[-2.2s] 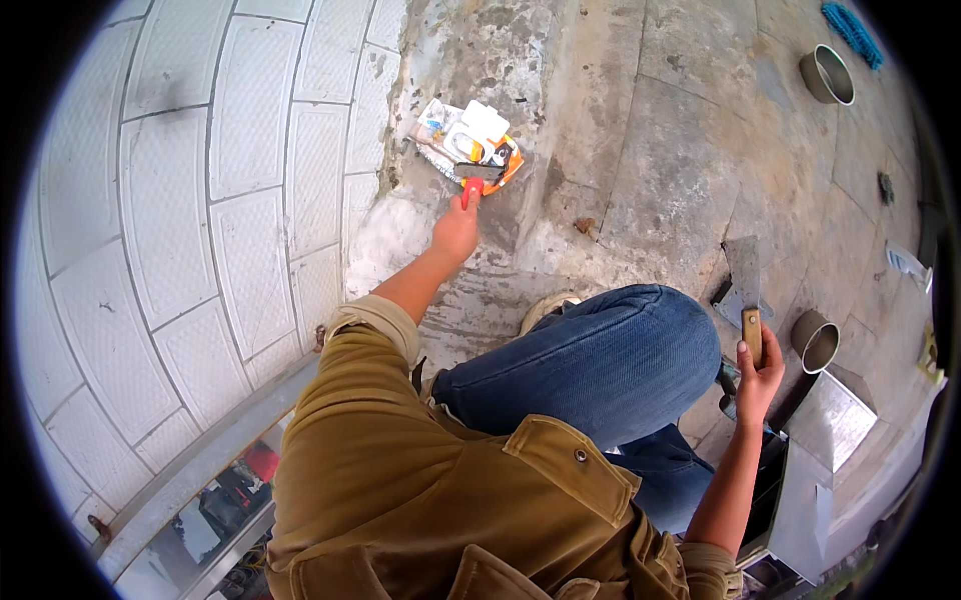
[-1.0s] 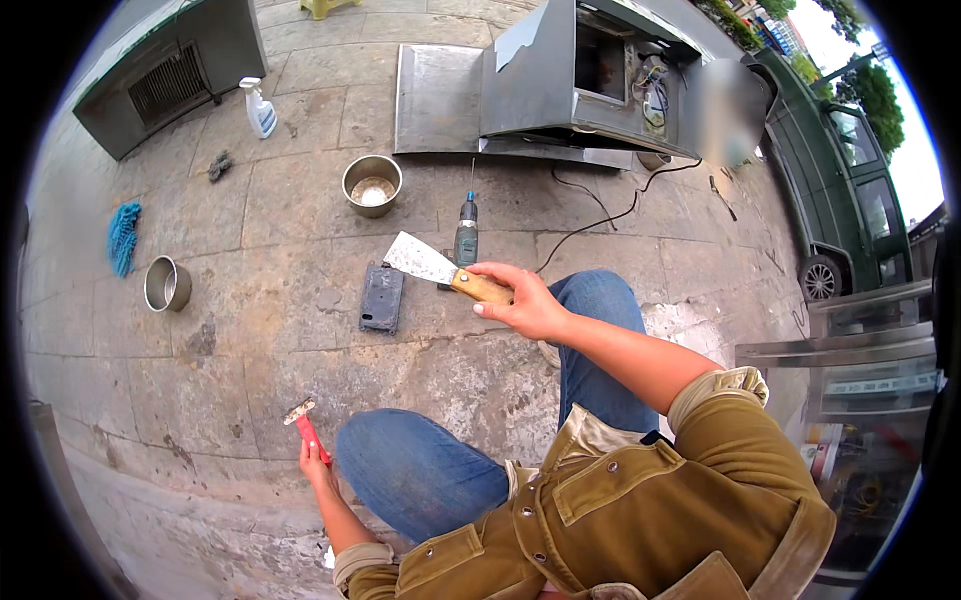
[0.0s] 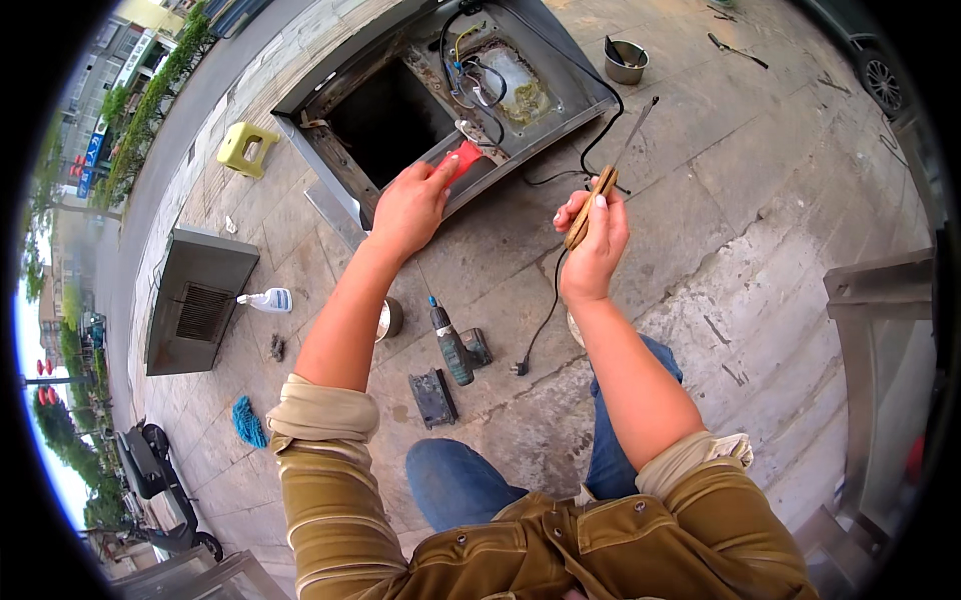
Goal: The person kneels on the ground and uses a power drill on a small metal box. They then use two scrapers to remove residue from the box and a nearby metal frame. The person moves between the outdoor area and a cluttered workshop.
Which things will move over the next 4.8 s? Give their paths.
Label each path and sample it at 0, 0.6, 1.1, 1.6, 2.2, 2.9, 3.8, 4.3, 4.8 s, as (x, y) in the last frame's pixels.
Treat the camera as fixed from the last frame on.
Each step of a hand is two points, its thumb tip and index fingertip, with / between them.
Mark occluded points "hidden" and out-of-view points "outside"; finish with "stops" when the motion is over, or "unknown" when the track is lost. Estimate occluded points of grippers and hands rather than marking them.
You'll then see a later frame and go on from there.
red-handled scraper: (464, 156) (481, 137) (476, 129) (508, 92) (475, 123) (503, 84) (487, 82) (492, 74) (497, 54)
wooden-handled putty knife: (611, 169) (602, 158) (556, 156) (542, 157) (544, 160) (547, 163) (551, 164) stops
left hand: (446, 191)/(456, 159) (461, 169)/(467, 151) (462, 163)/(468, 137) (501, 121)/(505, 101) (469, 161)/(469, 130) (505, 114)/(501, 92) (502, 110)/(480, 86) (509, 110)/(486, 75) (516, 83)/(492, 51)
right hand: (602, 196)/(588, 189) (589, 179)/(579, 176) (513, 163)/(525, 174) (490, 165)/(516, 169) (488, 166)/(513, 169) (496, 165)/(511, 173) (498, 168)/(516, 174) (505, 168)/(521, 175) (506, 173)/(520, 181)

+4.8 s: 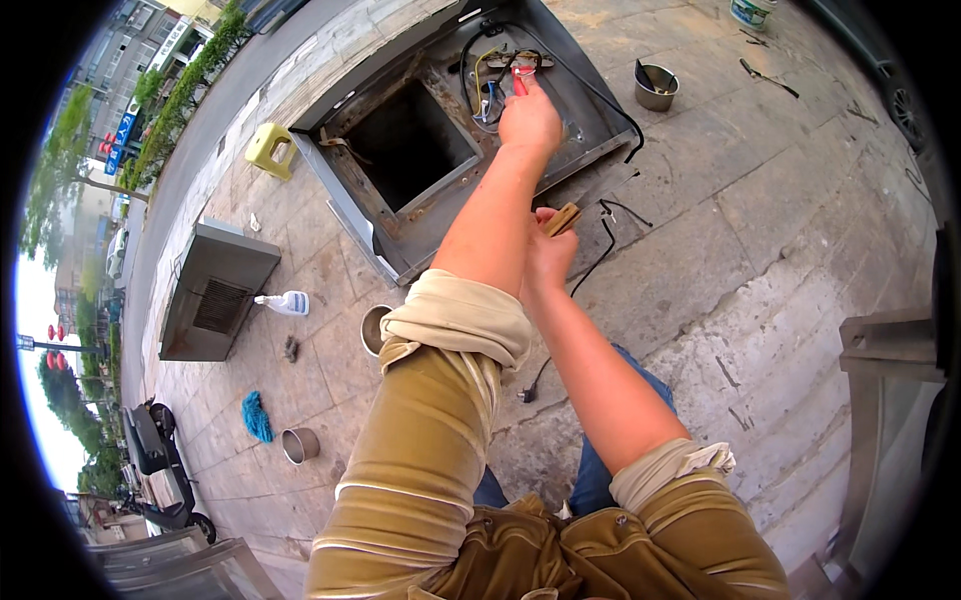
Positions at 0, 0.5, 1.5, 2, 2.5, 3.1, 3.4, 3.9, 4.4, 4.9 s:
red-handled scraper: (522, 79) (520, 78) (529, 131) (542, 123) (548, 130) (534, 129) (365, 319) outside outside outside
wooden-handled putty knife: (575, 207) (583, 205) (604, 207) (598, 209) (604, 209) (590, 198) (462, 280) (382, 505) (412, 581) (412, 580)
left hand: (541, 112)/(518, 77) (529, 107)/(518, 83) (503, 160)/(529, 134) (523, 150)/(539, 123) (526, 154)/(550, 133) (525, 163)/(537, 132) (361, 346)/(355, 302) outside outside outside
right hand: (524, 208)/(538, 216) (529, 207)/(543, 209) (550, 205)/(563, 209) (546, 205)/(556, 210) (551, 207)/(563, 210) (534, 201)/(547, 201) (423, 298)/(431, 287) (391, 507)/(378, 499) (415, 574)/(406, 578) unknown

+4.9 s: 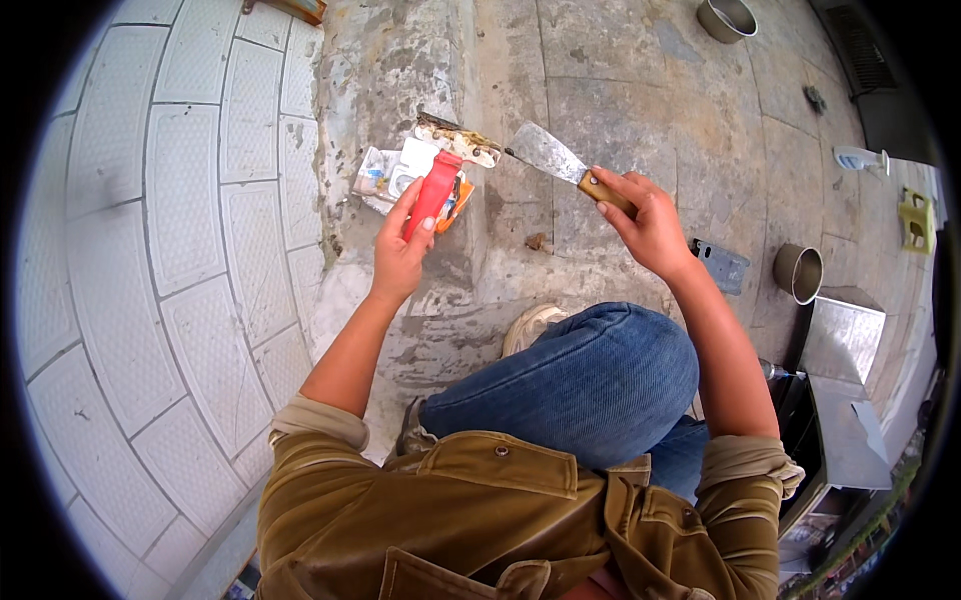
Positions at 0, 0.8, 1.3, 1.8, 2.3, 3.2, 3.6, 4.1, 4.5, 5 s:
red-handled scraper: (441, 175) (456, 178) (462, 187) (480, 223) (395, 235) (409, 216) (413, 224) (368, 246) (423, 178) (694, 197)
wooden-handled putty knife: (578, 182) (579, 178) (567, 175) (528, 148) (504, 185) (446, 206) (480, 197) (482, 203) (622, 183) (751, 386)
left hand: (432, 218)/(421, 181) (441, 222)/(431, 185) (448, 229)/(439, 190) (459, 259)/(463, 221) (393, 274)/(382, 250) (407, 248)/(400, 232) (395, 252)/(395, 237) (342, 276)/(346, 259) (400, 196)/(415, 180) (674, 198)/(678, 184)

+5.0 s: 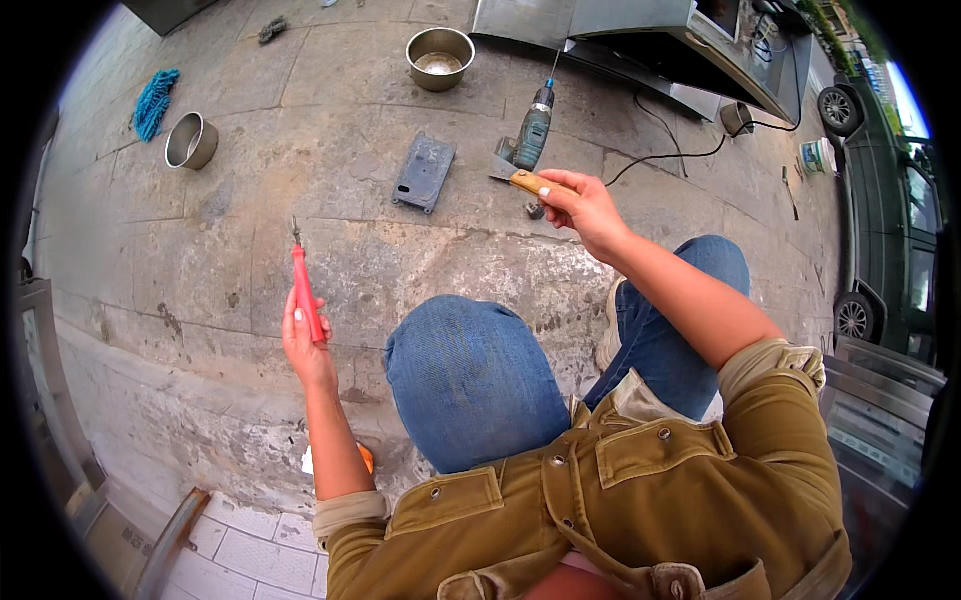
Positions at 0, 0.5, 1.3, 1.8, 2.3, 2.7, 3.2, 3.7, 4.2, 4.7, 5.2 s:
red-handled scraper: (302, 273) (385, 245) (411, 227) (420, 216) (421, 221) (417, 246) (406, 271) (406, 268) (426, 236) (386, 243) (381, 237)
wooden-handled putty knife: (515, 175) (503, 202) (465, 144) (460, 148) (460, 158) (468, 187) (490, 209) (464, 213) (461, 223) (473, 206) (462, 208)
small dark gray rectangular box cover: (423, 171) (423, 171) (423, 171) (421, 170) (420, 176) (416, 198) (411, 228) stops
left hand: (298, 308)/(295, 286) (381, 280)/(373, 254) (414, 255)/(409, 236) (428, 246)/(421, 225) (433, 251)/(422, 231) (430, 277)/(419, 257) (415, 302)/(405, 279) (409, 300)/(406, 278) (418, 265)/(425, 245) (378, 272)/(382, 252) (370, 263)/(377, 245)
right hand: (541, 191)/(534, 177) (518, 213)/(518, 198) (479, 155)/(475, 141) (474, 161)/(466, 147) (474, 174)/(468, 159) (481, 207)/(476, 190) (503, 230)/(499, 213) (482, 226)/(471, 210) (476, 240)/(465, 223) (491, 221)/(483, 204) (475, 222)/(467, 207)

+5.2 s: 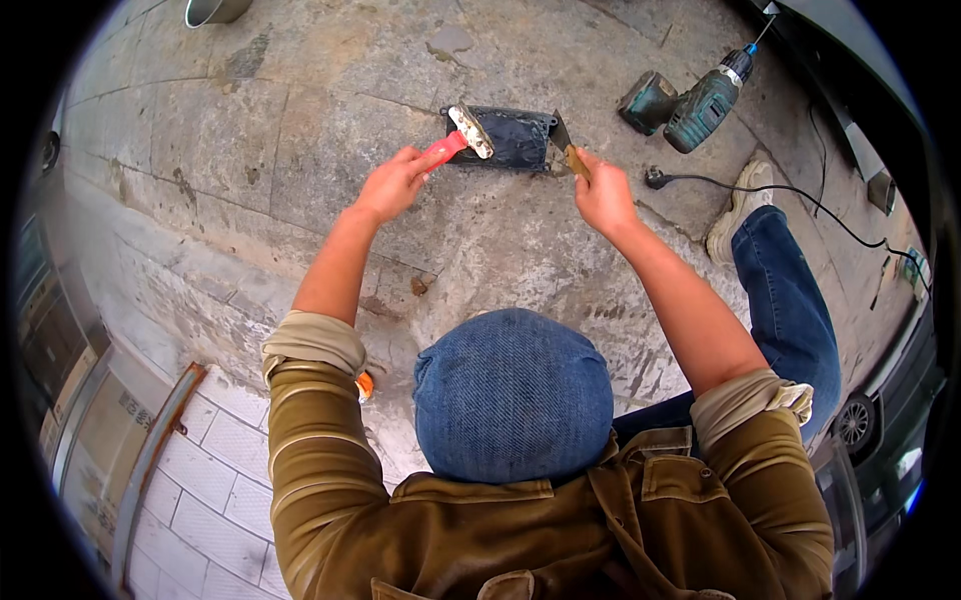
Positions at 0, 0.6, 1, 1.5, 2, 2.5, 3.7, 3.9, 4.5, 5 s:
red-handled scraper: (449, 145) (483, 150) (491, 145) (507, 148) (458, 191) (441, 201) (447, 162) (429, 163) (464, 169) (475, 175)
wooden-handled putty knife: (571, 148) (577, 148) (566, 148) (567, 145) (587, 139) (519, 163) (517, 157) (527, 156) (559, 131) (576, 125)
left hand: (425, 177)/(442, 155) (459, 183)/(478, 162) (462, 172)/(488, 155) (474, 160)/(506, 154) (431, 227)/(450, 202) (452, 238)/(441, 210) (453, 201)/(449, 172) (443, 203)/(434, 173) (480, 206)/(466, 177) (461, 212)/(472, 183)
right hand: (581, 175)/(578, 149) (595, 177)/(591, 151) (578, 174)/(573, 149) (580, 167)/(574, 145) (600, 163)/(599, 136) (543, 188)/(530, 166) (539, 173)/(535, 171) (549, 169)/(537, 157) (582, 153)/(570, 142) (594, 141)/(581, 130)

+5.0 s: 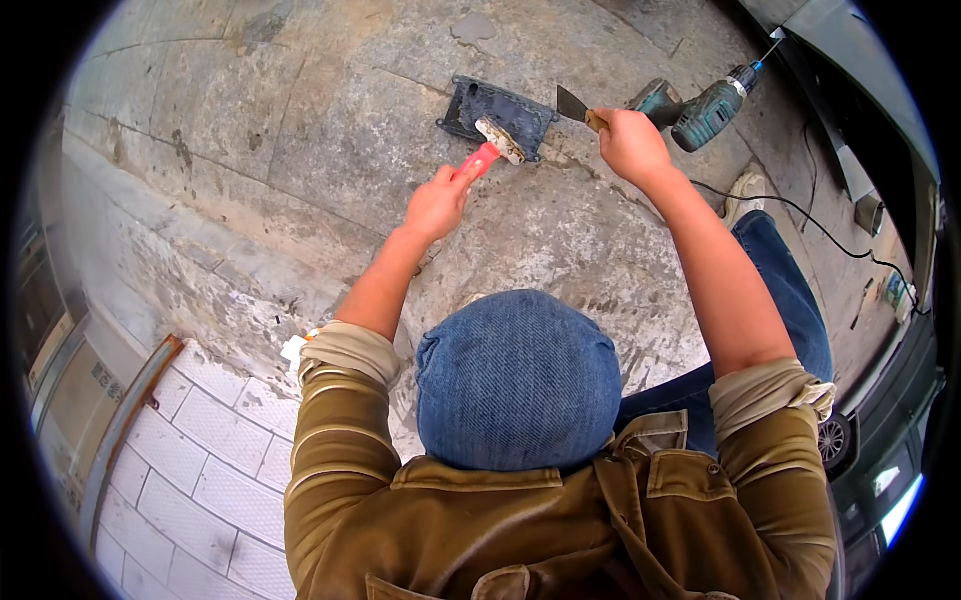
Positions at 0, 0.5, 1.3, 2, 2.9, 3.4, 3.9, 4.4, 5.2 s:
red-handled scraper: (483, 157) (505, 147) (506, 115) (463, 122) (462, 123) (407, 178) (339, 355) (329, 355) (338, 352)
wooden-handled putty knife: (589, 117) (584, 107) (577, 111) (584, 138) (555, 117) (537, 124) (357, 266) (346, 291) (324, 300)
left hand: (466, 193)/(480, 166) (488, 186)/(503, 159) (473, 132)/(500, 117) (456, 158)/(455, 128) (455, 158)/(457, 128) (412, 219)/(383, 190) (368, 376)/(339, 365) (359, 380)/(329, 368) (367, 380)/(333, 366)
right hand: (605, 134)/(593, 122) (610, 130)/(595, 120) (600, 134)/(587, 117) (600, 159)/(597, 143) (570, 132)/(572, 119) (562, 142)/(557, 121) (385, 267)/(374, 250) (366, 288)/(358, 272) (344, 298)/(336, 281)

